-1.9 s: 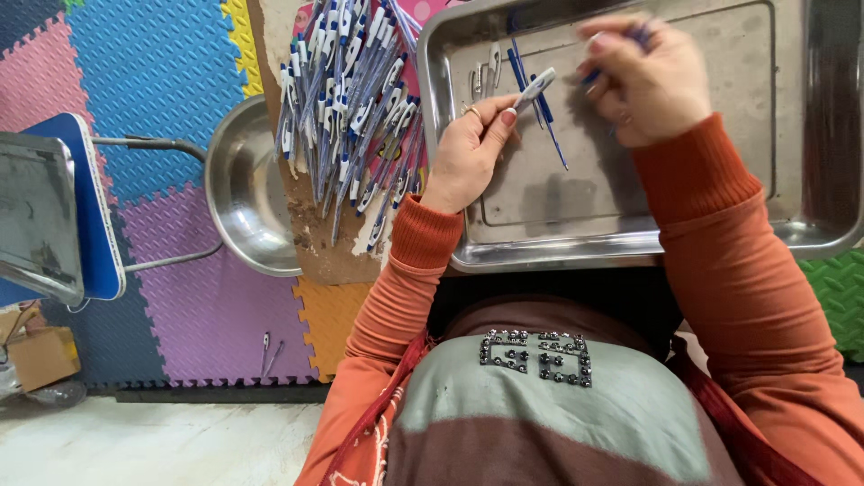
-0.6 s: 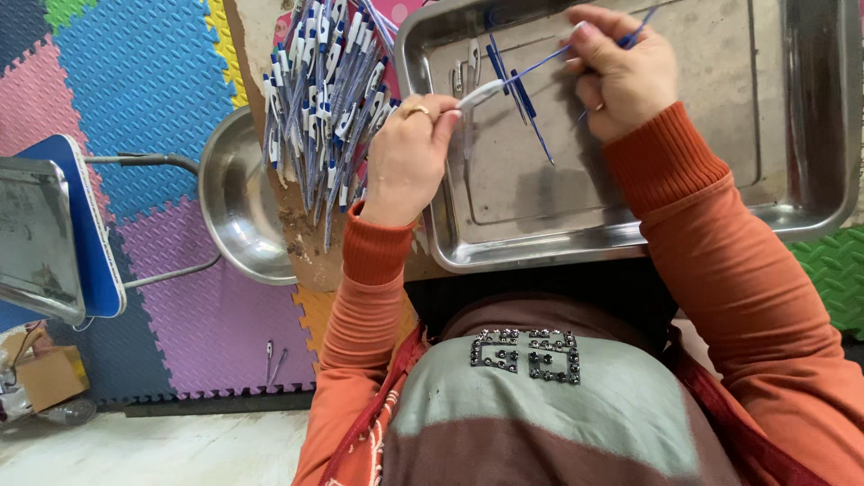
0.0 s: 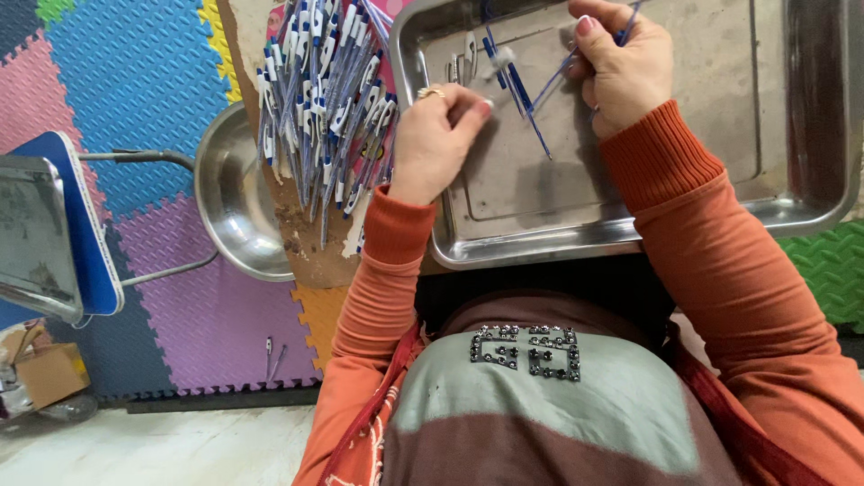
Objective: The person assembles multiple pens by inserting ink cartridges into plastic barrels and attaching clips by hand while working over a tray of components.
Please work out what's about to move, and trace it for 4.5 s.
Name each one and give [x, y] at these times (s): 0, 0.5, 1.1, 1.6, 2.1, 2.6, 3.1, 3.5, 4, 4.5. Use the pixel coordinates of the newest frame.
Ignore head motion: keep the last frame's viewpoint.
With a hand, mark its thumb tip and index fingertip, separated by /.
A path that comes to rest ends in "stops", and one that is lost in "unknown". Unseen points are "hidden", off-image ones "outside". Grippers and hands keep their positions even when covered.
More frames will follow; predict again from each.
clear pen barrel with white clip: [489, 73] [475, 66] [434, 48] [434, 78] [434, 107] [434, 107] [434, 107] hidden hidden hidden
clear pen barrel with white clip: hidden hidden hidden hidden hidden hidden hidden [437, 71] [488, 76] [494, 78]
thin blue ink refill: [632, 19] [570, 47] outside [566, 59] [553, 68] [541, 73] [527, 66] [506, 76] [498, 86] [503, 89]
thin blue ink refill: [551, 84] [487, 111] [487, 111] [487, 111] [487, 111] [487, 111] [487, 111] [487, 111] hidden hidden
short blue pen plunger: [557, 115] [521, 130] [518, 190] [518, 190] [505, 144] stops
short blue pen plunger: hidden hidden hidden hidden hidden hidden hidden [449, 17] [509, 28] [513, 32]
left hand: [487, 107]/[483, 114] [480, 95]/[482, 93] [432, 91]/[441, 41] [488, 136]/[482, 132] [499, 124]/[492, 130] [357, 122]/[349, 115] [352, 121]/[348, 119] [423, 114]/[434, 86] [464, 110]/[480, 86] [472, 113]/[484, 86]
right hand: [577, 22]/[571, 8] [519, 69]/[512, 52] [623, 4]/[615, 16] [535, 86]/[539, 84] [527, 98]/[538, 92] [505, 96]/[507, 93] [526, 73]/[508, 79] [508, 89]/[489, 70] [500, 94]/[502, 87] [500, 94]/[501, 93]

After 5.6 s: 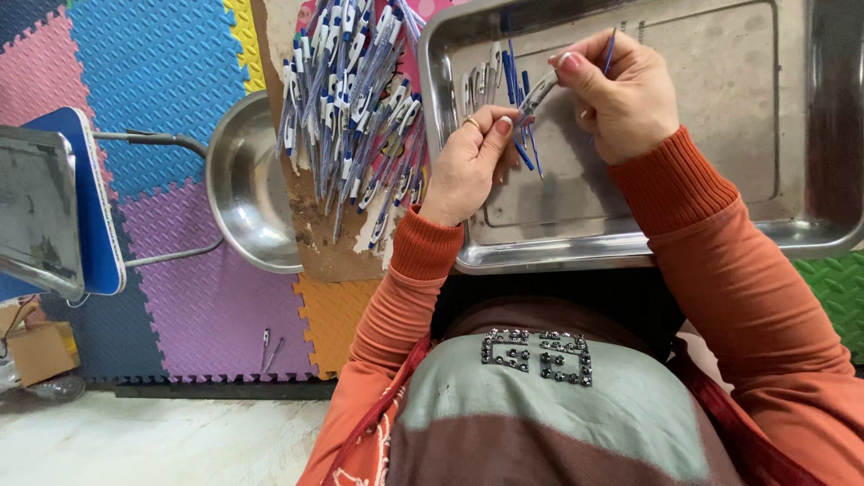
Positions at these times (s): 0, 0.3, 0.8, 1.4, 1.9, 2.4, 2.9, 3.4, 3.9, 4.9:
clear pen barrel with white clip: [529, 104] [527, 110] [514, 106] [537, 88] [547, 79] [493, 65] [472, 78] [467, 84] stops
thin blue ink refill: [609, 51] [674, 18] [734, 14] hidden hidden [696, 27] [609, 53] [648, 30] [644, 32] [564, 46]
thin blue ink refill: hidden hidden [573, 53] [630, 25] [626, 33] [620, 44] [537, 103] [537, 103] [537, 103] hidden
short blue pen plunger: [582, 47] [590, 49] [662, 23] [668, 32] [662, 35] [590, 86] [534, 125] stops
left hand: [505, 121]/[522, 123] [501, 125]/[525, 130] [487, 121]/[503, 123] [525, 97]/[527, 86] [537, 91]/[534, 79] [473, 104]/[492, 86] [474, 110]/[466, 82] [347, 106]/[348, 96] [376, 142]/[364, 140] [512, 134]/[501, 94]
right hand: [562, 54]/[566, 66] [641, 3]/[637, 15] outside/[681, 13] outside/[691, 10] outside/[680, 18] [651, 0]/[641, 29] [579, 65]/[570, 57] [629, 27]/[617, 34] [620, 16]/[607, 52] [561, 52]/[547, 63]

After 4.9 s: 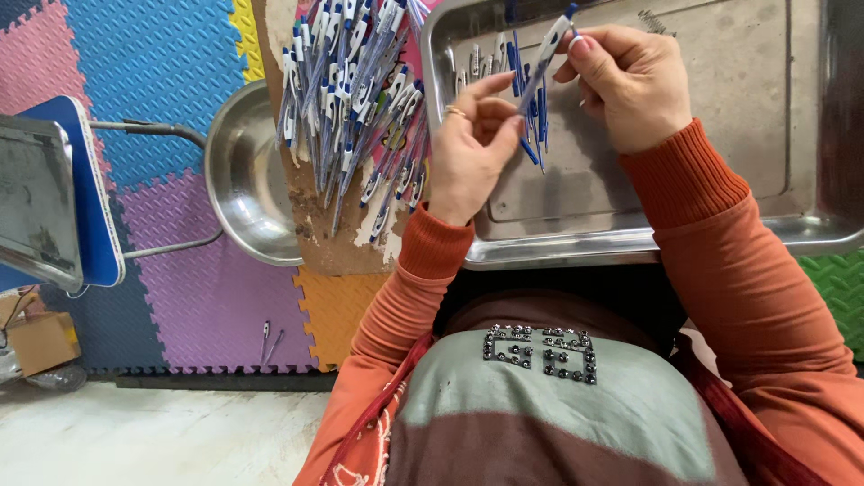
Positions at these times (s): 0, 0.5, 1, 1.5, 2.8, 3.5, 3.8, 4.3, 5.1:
clear pen barrel with white clip: [541, 65] [531, 70] [535, 78] [533, 78] [531, 71] [535, 62] [518, 65] [541, 104] [521, 93]
thin blue ink refill: [575, 34] [542, 81] [543, 86] [541, 85] [541, 80] [546, 76] [559, 59] [675, 16] [617, 54]
short blue pen plunger: [571, 9] [547, 18] [554, 31] [553, 31] [538, 17] [543, 11] [544, 15] [597, 35] [564, 95]
left hand: [519, 126]/[509, 83] [525, 124]/[524, 85] [523, 127]/[523, 90] [516, 122]/[517, 89] [530, 122]/[523, 86] [534, 123]/[524, 84] [502, 116]/[506, 80] [505, 148]/[525, 117] [498, 108]/[505, 97]
right hand: [572, 40]/[558, 52] [541, 90]/[541, 68] [545, 92]/[542, 80] [545, 92]/[540, 82] [542, 87]/[536, 69] [543, 82]/[538, 64] [563, 60]/[551, 50] [637, 1]/[626, 11] [570, 56]/[560, 62]

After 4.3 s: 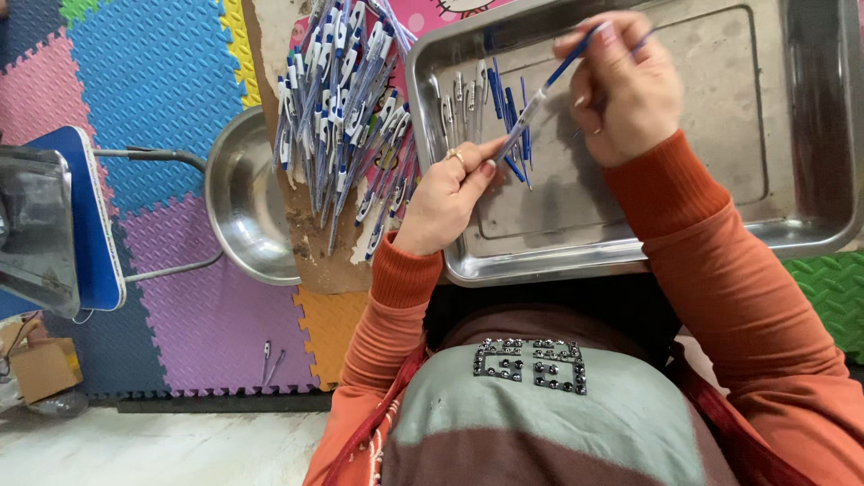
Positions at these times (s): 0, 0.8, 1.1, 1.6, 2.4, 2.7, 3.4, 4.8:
clear pen barrel with white clip: [521, 124] [498, 115] [469, 119] [437, 111] [476, 102] [478, 90] stops
thin blue ink refill: [640, 40] [590, 75] [615, 60] [611, 51] [489, 96] [489, 98] [663, 48] [506, 109]
thin blue ink refill: hidden [543, 93] [544, 90] [558, 117] [481, 152] [484, 152] [492, 127] [492, 127]
short blue pen plunger: [568, 59] [543, 115] [557, 100] [580, 102] hidden hidden [526, 130] hidden
left hand: [489, 166]/[507, 137] [478, 130]/[483, 120] [459, 134]/[450, 115] [424, 131]/[417, 121] [472, 143]/[461, 133] [476, 166]/[470, 152] [489, 172]/[491, 160] [467, 120]/[482, 108]
right hand: [603, 27]/[594, 37] [546, 79]/[537, 84] [561, 75]/[561, 69] [581, 81]/[568, 68] [478, 124]/[491, 111] [486, 120]/[491, 118] [624, 77]/[624, 83] [514, 116]/[511, 102]

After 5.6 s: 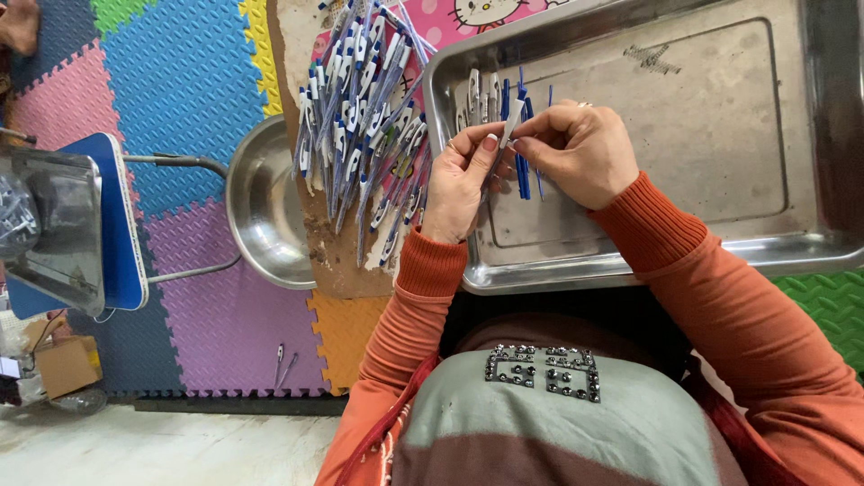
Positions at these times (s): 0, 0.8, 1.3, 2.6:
clear pen barrel with white clip: [506, 135] [511, 132] [528, 140] [468, 153]
thin blue ink refill: [514, 142] [519, 135] [594, 96] [621, 79]
short blue pen plunger: [522, 94] [515, 84] hidden [602, 159]
left hand: [491, 140]/[503, 126] [515, 146]/[511, 122] [512, 153]/[528, 136] [447, 151]/[458, 140]
right hand: [523, 142]/[515, 132] [529, 131]/[522, 126] [547, 96]/[558, 112] [584, 88]/[583, 81]

